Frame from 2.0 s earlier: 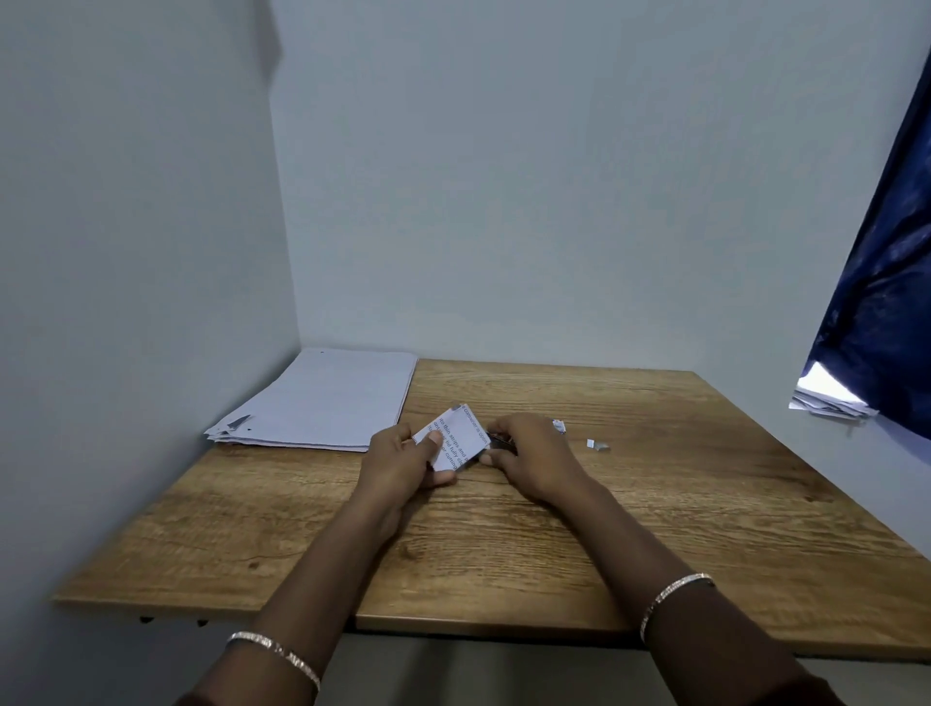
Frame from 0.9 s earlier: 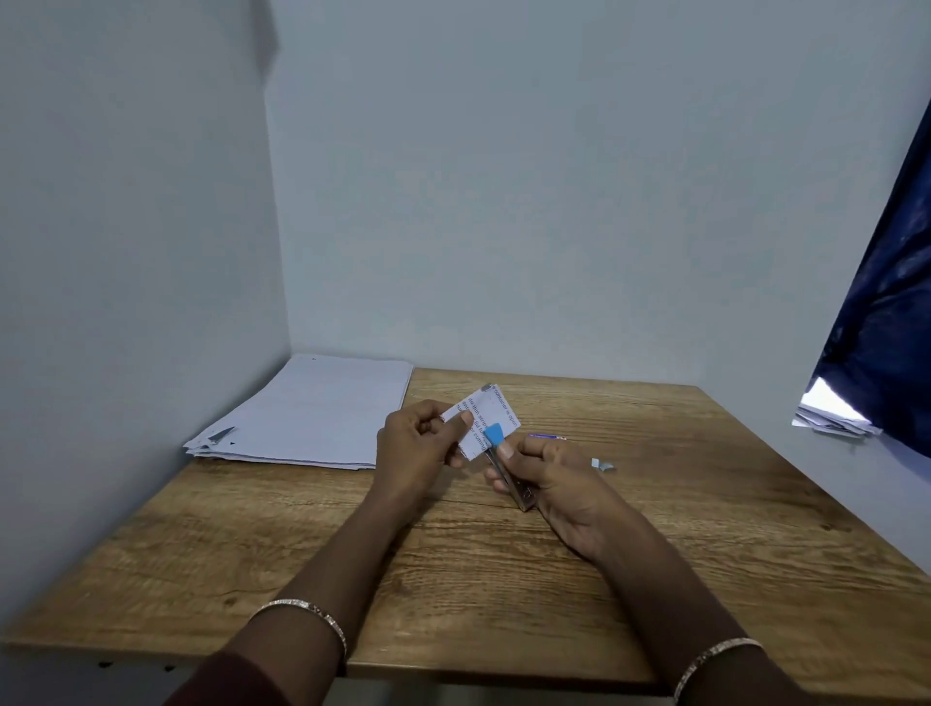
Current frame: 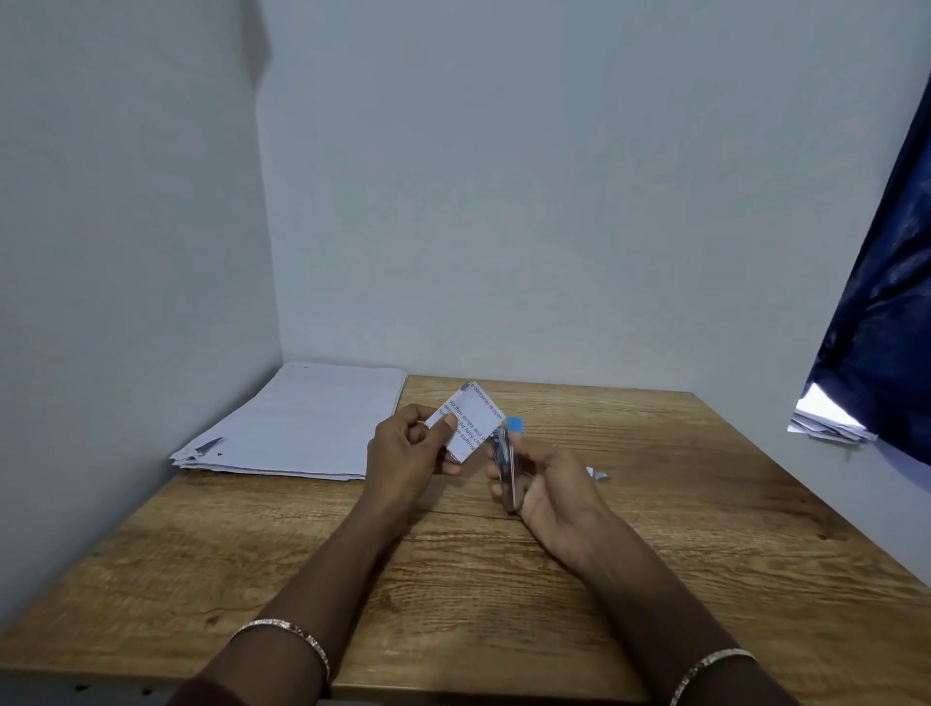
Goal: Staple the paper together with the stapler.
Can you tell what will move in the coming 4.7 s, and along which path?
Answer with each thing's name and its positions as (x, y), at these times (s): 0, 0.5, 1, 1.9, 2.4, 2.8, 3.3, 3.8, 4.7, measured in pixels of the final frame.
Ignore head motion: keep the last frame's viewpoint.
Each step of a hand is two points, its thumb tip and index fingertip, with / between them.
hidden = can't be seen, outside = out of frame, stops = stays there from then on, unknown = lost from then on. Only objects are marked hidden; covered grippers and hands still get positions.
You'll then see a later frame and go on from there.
folded printed white paper: (467, 421) (481, 434) (482, 436) (464, 426) (472, 431) (484, 441) (477, 448) (473, 428) (485, 429)
blue and silver stapler: (508, 464) (543, 473) (541, 475) (528, 467) (527, 450) (545, 445) (545, 447) (525, 456) (521, 477)
left hand: (449, 416)/(450, 421) (488, 445)/(477, 429) (476, 453)/(477, 434) (459, 432)/(468, 425) (462, 432)/(462, 410) (466, 401)/(482, 428) (474, 439)/(484, 434) (467, 442)/(469, 450) (479, 439)/(483, 430)
right hand: (501, 437)/(483, 441) (494, 443)/(501, 452) (497, 441)/(500, 448) (525, 404)/(507, 429) (491, 455)/(493, 430) (499, 437)/(514, 444) (498, 438)/(512, 441) (501, 455)/(502, 437) (496, 438)/(483, 435)

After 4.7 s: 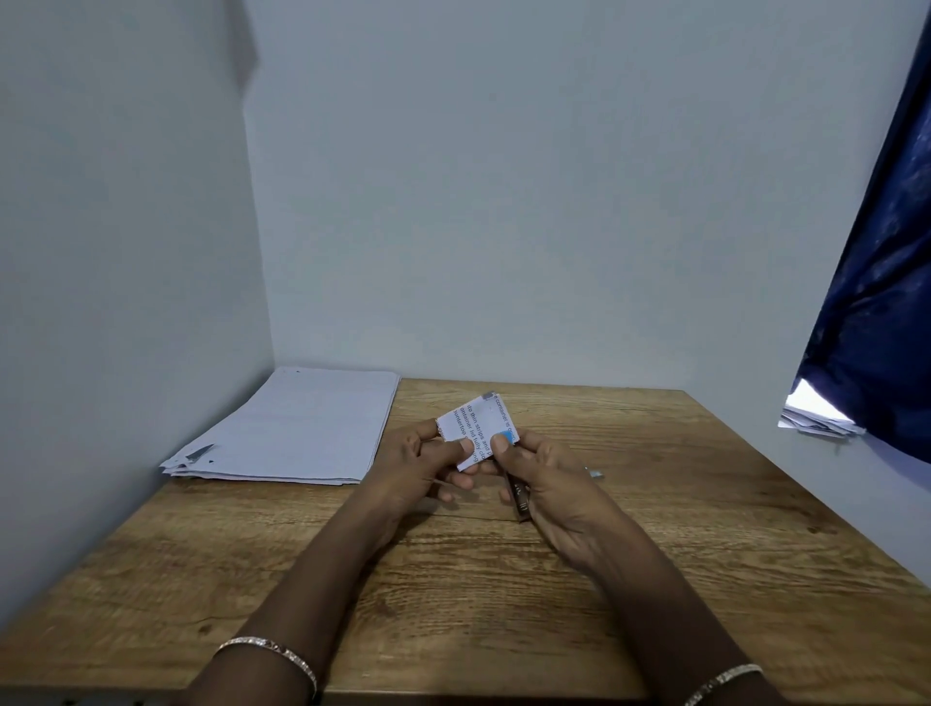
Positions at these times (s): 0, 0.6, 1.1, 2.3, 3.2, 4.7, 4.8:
folded printed white paper: (479, 429) (481, 430) (487, 431) (464, 443) (486, 428) (475, 421) (467, 418)
blue and silver stapler: (515, 477) (515, 479) (520, 480) (547, 473) (550, 461) (542, 475) (528, 478)
left hand: (472, 440)/(477, 431) (472, 444)/(479, 430) (476, 442)/(484, 432) (464, 455)/(470, 437) (456, 442)/(446, 427) (460, 441)/(454, 425) (456, 441)/(443, 421)
right hand: (490, 439)/(476, 435) (492, 446)/(482, 445) (495, 440)/(486, 441) (497, 451)/(503, 442) (505, 431)/(517, 409) (509, 436)/(517, 428) (506, 438)/(509, 436)

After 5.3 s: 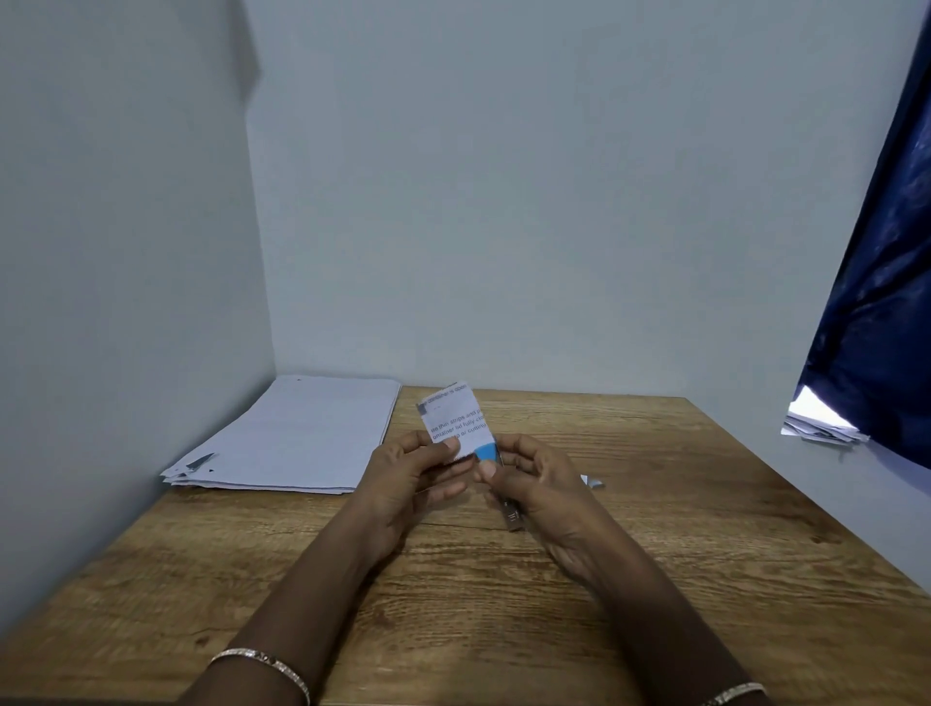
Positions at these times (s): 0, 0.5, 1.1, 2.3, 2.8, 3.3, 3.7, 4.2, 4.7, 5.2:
folded printed white paper: (455, 421) (473, 429) (459, 430) (477, 455) (466, 463) (463, 467) (467, 470) (471, 477) (464, 483) (464, 486)
blue and silver stapler: (500, 489) (500, 472) (514, 470) (546, 471) (540, 471) (537, 472) (541, 458) (511, 477) (521, 471) (567, 467)
left hand: (460, 446)/(462, 440) (477, 457)/(473, 454) (463, 451)/(467, 443) (479, 451)/(483, 446) (486, 457)/(484, 454) (484, 448)/(484, 455) (476, 441)/(479, 449) (426, 457)/(458, 449) (466, 479)/(468, 470) (460, 473)/(462, 477)
right hand: (477, 464)/(482, 440) (481, 465)/(485, 444) (504, 437)/(495, 439) (503, 442)/(500, 455) (493, 452)/(493, 468) (493, 453)/(494, 468) (495, 447)/(500, 455) (495, 483)/(484, 469) (503, 492)/(507, 447) (547, 465)/(574, 462)

